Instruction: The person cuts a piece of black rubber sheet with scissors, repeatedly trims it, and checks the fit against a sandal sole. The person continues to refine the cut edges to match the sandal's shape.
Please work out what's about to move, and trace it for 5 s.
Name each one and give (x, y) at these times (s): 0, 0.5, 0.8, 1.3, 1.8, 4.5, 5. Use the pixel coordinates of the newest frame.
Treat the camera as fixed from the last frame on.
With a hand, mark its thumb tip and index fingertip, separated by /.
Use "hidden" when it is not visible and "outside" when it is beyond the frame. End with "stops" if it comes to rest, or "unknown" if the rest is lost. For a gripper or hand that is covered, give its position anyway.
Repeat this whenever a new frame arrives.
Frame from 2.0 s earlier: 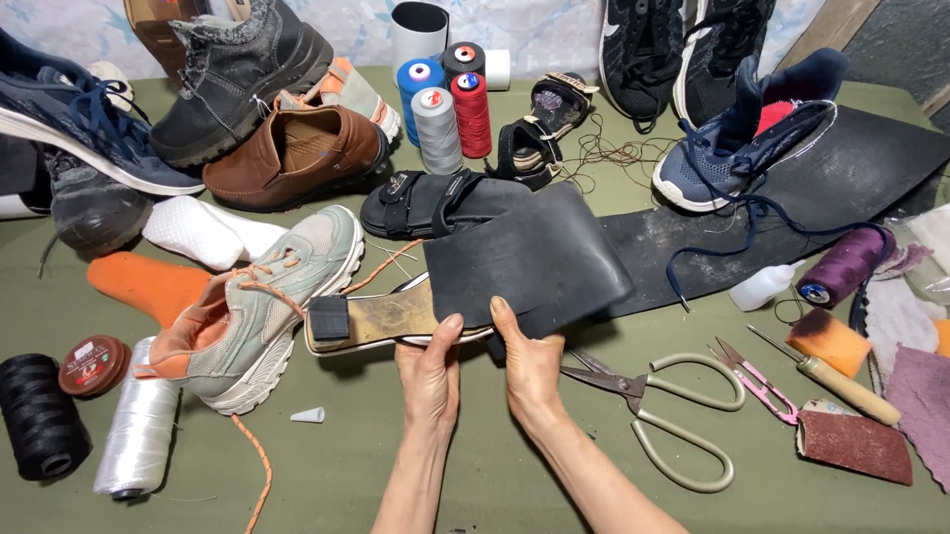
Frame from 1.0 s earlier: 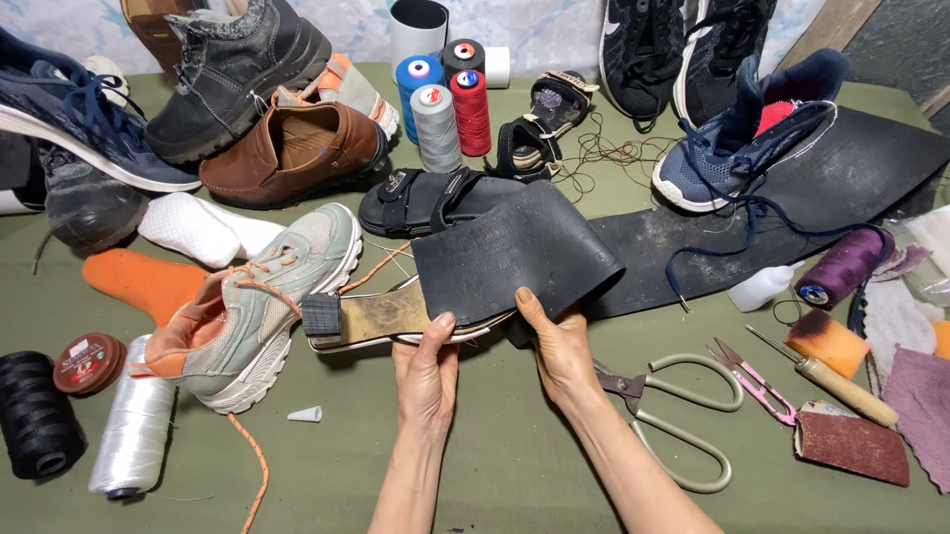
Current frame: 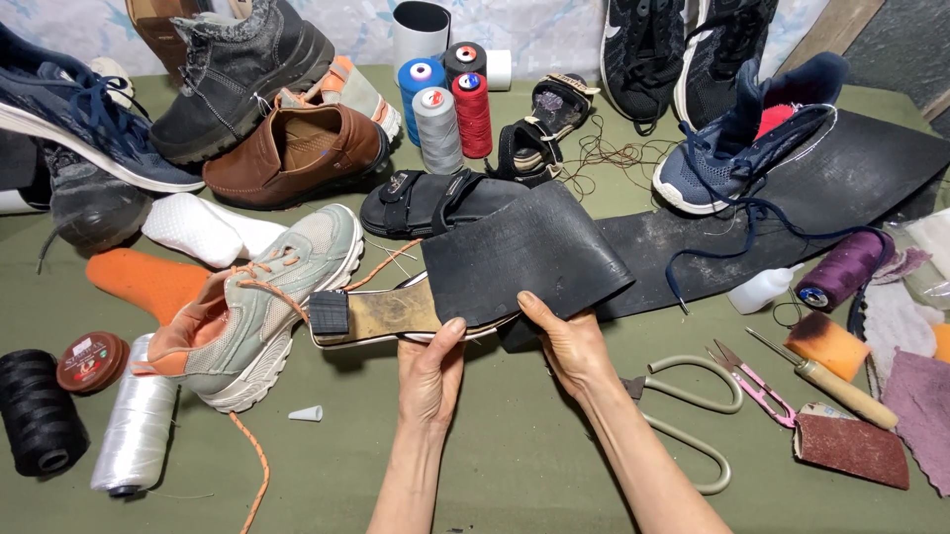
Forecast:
left hand: (476, 318)/(438, 273) (476, 316)/(439, 279) (480, 315)/(447, 285) (479, 315)/(443, 283) (455, 320)/(427, 291) (488, 299)/(470, 288) (482, 300)/(458, 281)
right hand: (516, 297)/(534, 272) (516, 308)/(539, 286) (516, 303)/(536, 283) (517, 308)/(535, 287) (505, 302)/(523, 283) outside (533, 365)/(533, 377)

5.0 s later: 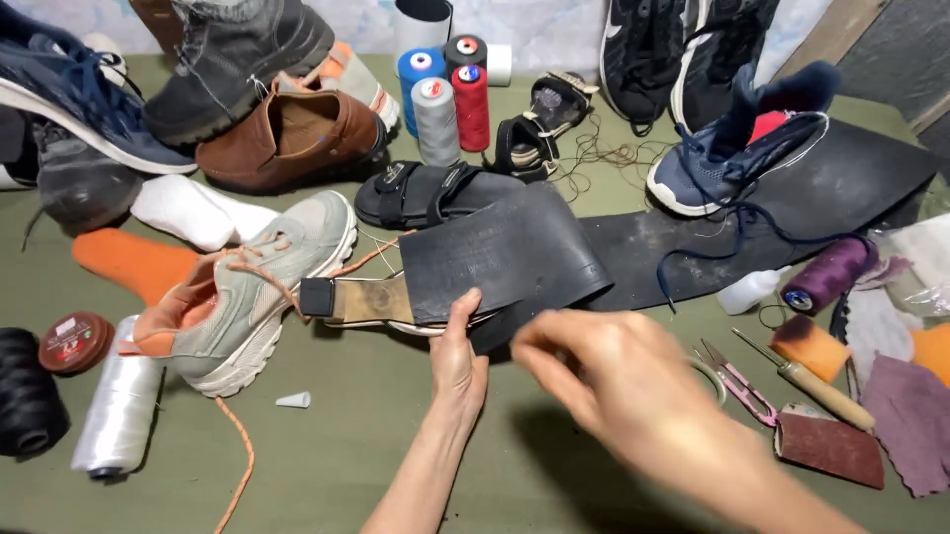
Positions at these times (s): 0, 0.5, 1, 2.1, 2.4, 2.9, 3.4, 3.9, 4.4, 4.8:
sandal with clear block heel: (395, 303) (388, 289) (350, 204) (375, 219) (372, 215) (368, 214) (368, 215) (374, 212) (418, 216) (410, 219)
black rubber sheet: (517, 257) (518, 248) (491, 212) (491, 196) (491, 198) (491, 199) (491, 199) (492, 193) (529, 206) (517, 208)
left hand: (477, 291)/(453, 273) (468, 267)/(455, 263) (467, 235)/(445, 235) (464, 218)/(446, 231) (464, 219)/(445, 230) (462, 216)/(441, 228) (459, 206)/(442, 227) (473, 203)/(459, 210) (499, 226)/(482, 204) (493, 233)/(476, 206)
right hand: (527, 354)/(526, 366) (523, 327)/(516, 320) (496, 306)/(507, 280) (534, 235)/(520, 225) (534, 241)/(516, 236) (520, 231)/(511, 249) (504, 259)/(499, 241) (515, 247)/(514, 234) (533, 282)/(537, 248) (522, 275)/(528, 253)

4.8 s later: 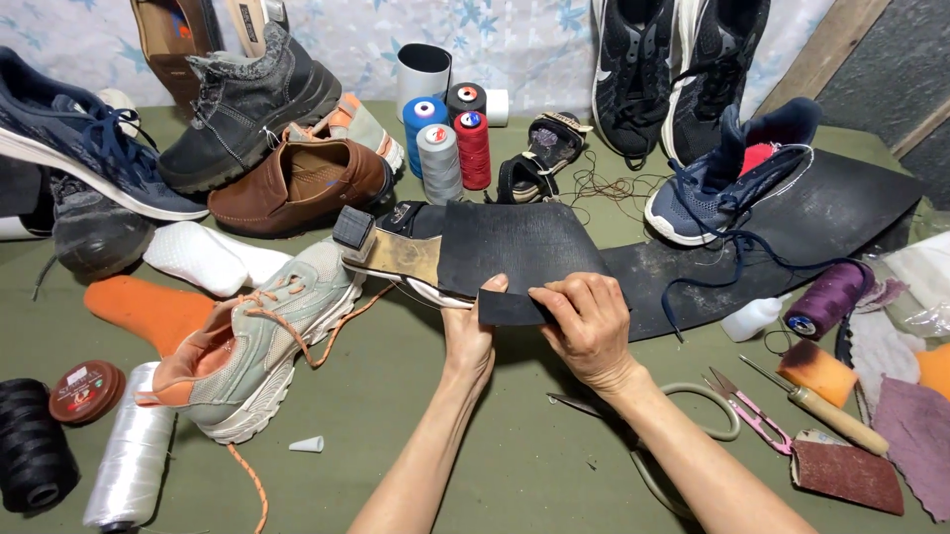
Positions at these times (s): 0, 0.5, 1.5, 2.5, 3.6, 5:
left hand: (501, 272)/(483, 246) (499, 270)/(480, 244) (498, 280)/(483, 263) (498, 290)/(471, 268) (488, 280)/(458, 254) (507, 286)/(480, 261)
right hand: (532, 312)/(536, 291) (548, 304)/(531, 290) (523, 333)/(474, 281) (480, 321)/(437, 280) (518, 291)/(530, 312) (534, 279)/(540, 286)

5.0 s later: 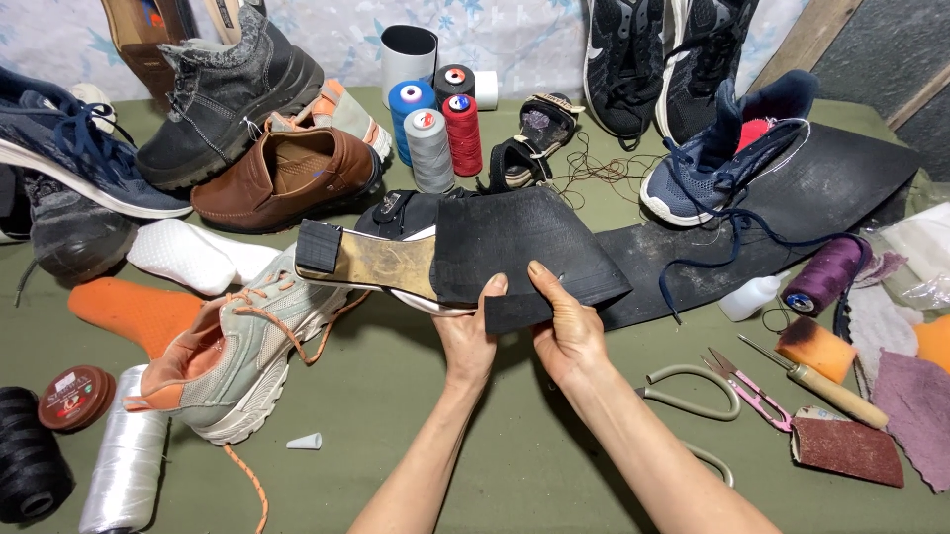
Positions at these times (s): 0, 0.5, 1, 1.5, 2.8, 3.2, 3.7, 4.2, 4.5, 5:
sandal with clear block heel: (414, 266) (393, 264) (384, 263) (387, 250) (403, 218) (404, 219) (415, 225) (411, 225) (402, 220) (373, 214)
black rubber sheet: (527, 245) (513, 245) (504, 249) (509, 225) (486, 176) (487, 173) (502, 180) (506, 184) (503, 183) (479, 173)
large scissors with grey-green handles: (646, 395) (646, 395) (646, 395) (648, 409) (591, 260) (582, 238) (603, 250) (606, 311) (598, 268) (546, 230)
left hand: (501, 273)/(473, 248) (482, 265)/(445, 236) (473, 261)/(436, 231) (474, 235)/(450, 216) (483, 183)/(479, 180) (489, 190)/(482, 184) (482, 183)/(471, 178) (472, 178)/(475, 182) (476, 180)/(472, 180) (469, 180)/(461, 176)
right hand: (528, 265)/(535, 271) (518, 263)/(529, 268) (574, 329)/(569, 310) (653, 438)/(660, 390) (606, 294)/(663, 316) (624, 224)/(644, 321) (631, 221)/(610, 322) (597, 359)/(647, 360) (587, 298)/(639, 333) (551, 261)/(599, 310)

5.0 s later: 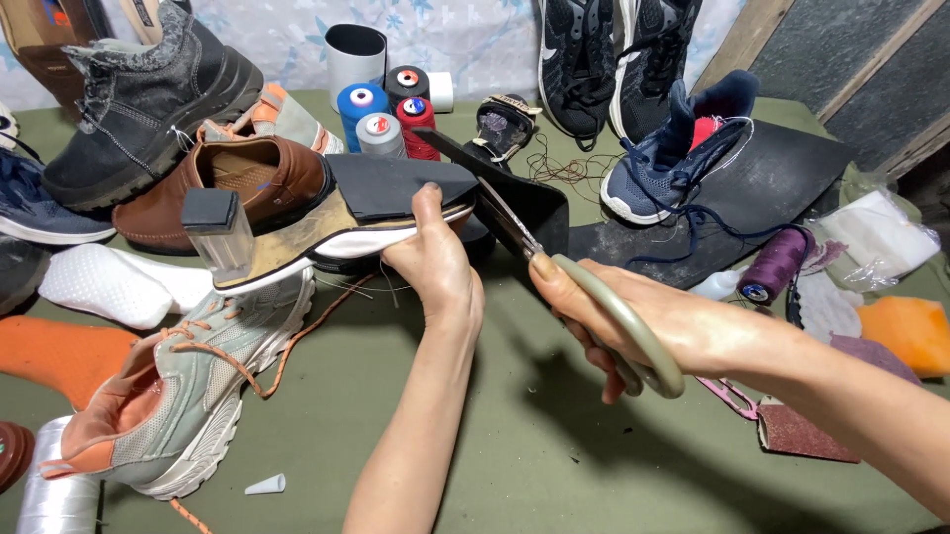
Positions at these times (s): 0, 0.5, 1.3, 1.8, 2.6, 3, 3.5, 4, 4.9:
sandal with clear block heel: (330, 230) (367, 229) (426, 239) (383, 274) (383, 239) (438, 171) (432, 182) (433, 200) (413, 231)
black rubber sheet: (442, 181) (457, 182) (523, 203) (504, 247) (494, 204) (555, 163) (541, 161) (534, 174) (519, 191)
large scissors with grey-green handles: (546, 264) (564, 262) (632, 329) (570, 390) (637, 342) (696, 328) (665, 306) (661, 312) (634, 320)
left hand: (432, 190)/(423, 185) (460, 196)/(451, 189) (529, 229)/(503, 211) (470, 277)/(464, 261) (490, 226)/(472, 213) (551, 180)/(542, 184) (544, 186)/(514, 194) (535, 197)/(513, 201) (518, 217)/(499, 211)
right hand: (528, 275)/(580, 323) (540, 260)/(574, 324) (626, 331)/(614, 376) (577, 383)/(553, 422) (631, 320)/(620, 399) (699, 291)/(642, 382) (668, 280)/(617, 371) (663, 289)/(613, 381) (631, 306)/(606, 383)

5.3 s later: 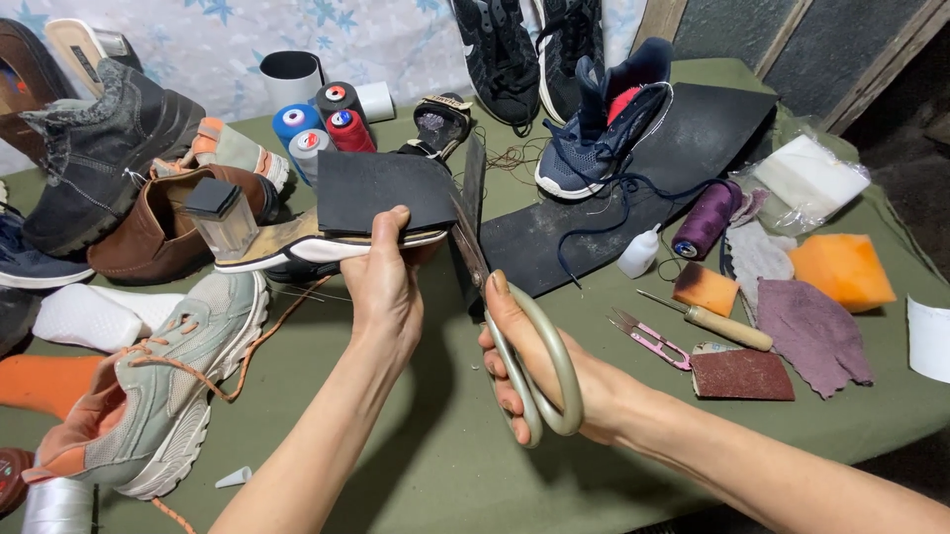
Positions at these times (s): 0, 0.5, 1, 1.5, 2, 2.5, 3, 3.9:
sandal with clear block heel: (309, 237) (303, 235) (307, 237) (315, 242) (329, 243) (334, 248) (340, 257) (307, 278)
black rubber sheet: (404, 187) (397, 191) (396, 192) (401, 189) (412, 195) (418, 197) (423, 210) (388, 219)
large scissors with grey-green handles: (485, 285) (481, 290) (482, 287) (479, 269) (496, 275) (496, 267) (503, 286) (466, 302)
left hand: (404, 209)/(388, 202) (405, 212)/(390, 206) (424, 213)/(397, 211) (416, 209)/(397, 207) (424, 208)/(405, 216) (417, 223)/(405, 215) (428, 236)/(403, 218) (401, 240)/(381, 233)
right hand: (489, 270)/(483, 345) (474, 288)/(479, 347) (466, 289)/(490, 356) (475, 263)/(481, 335) (488, 272)/(495, 333) (492, 257)/(501, 336) (496, 282)/(510, 342) (467, 282)/(463, 359)

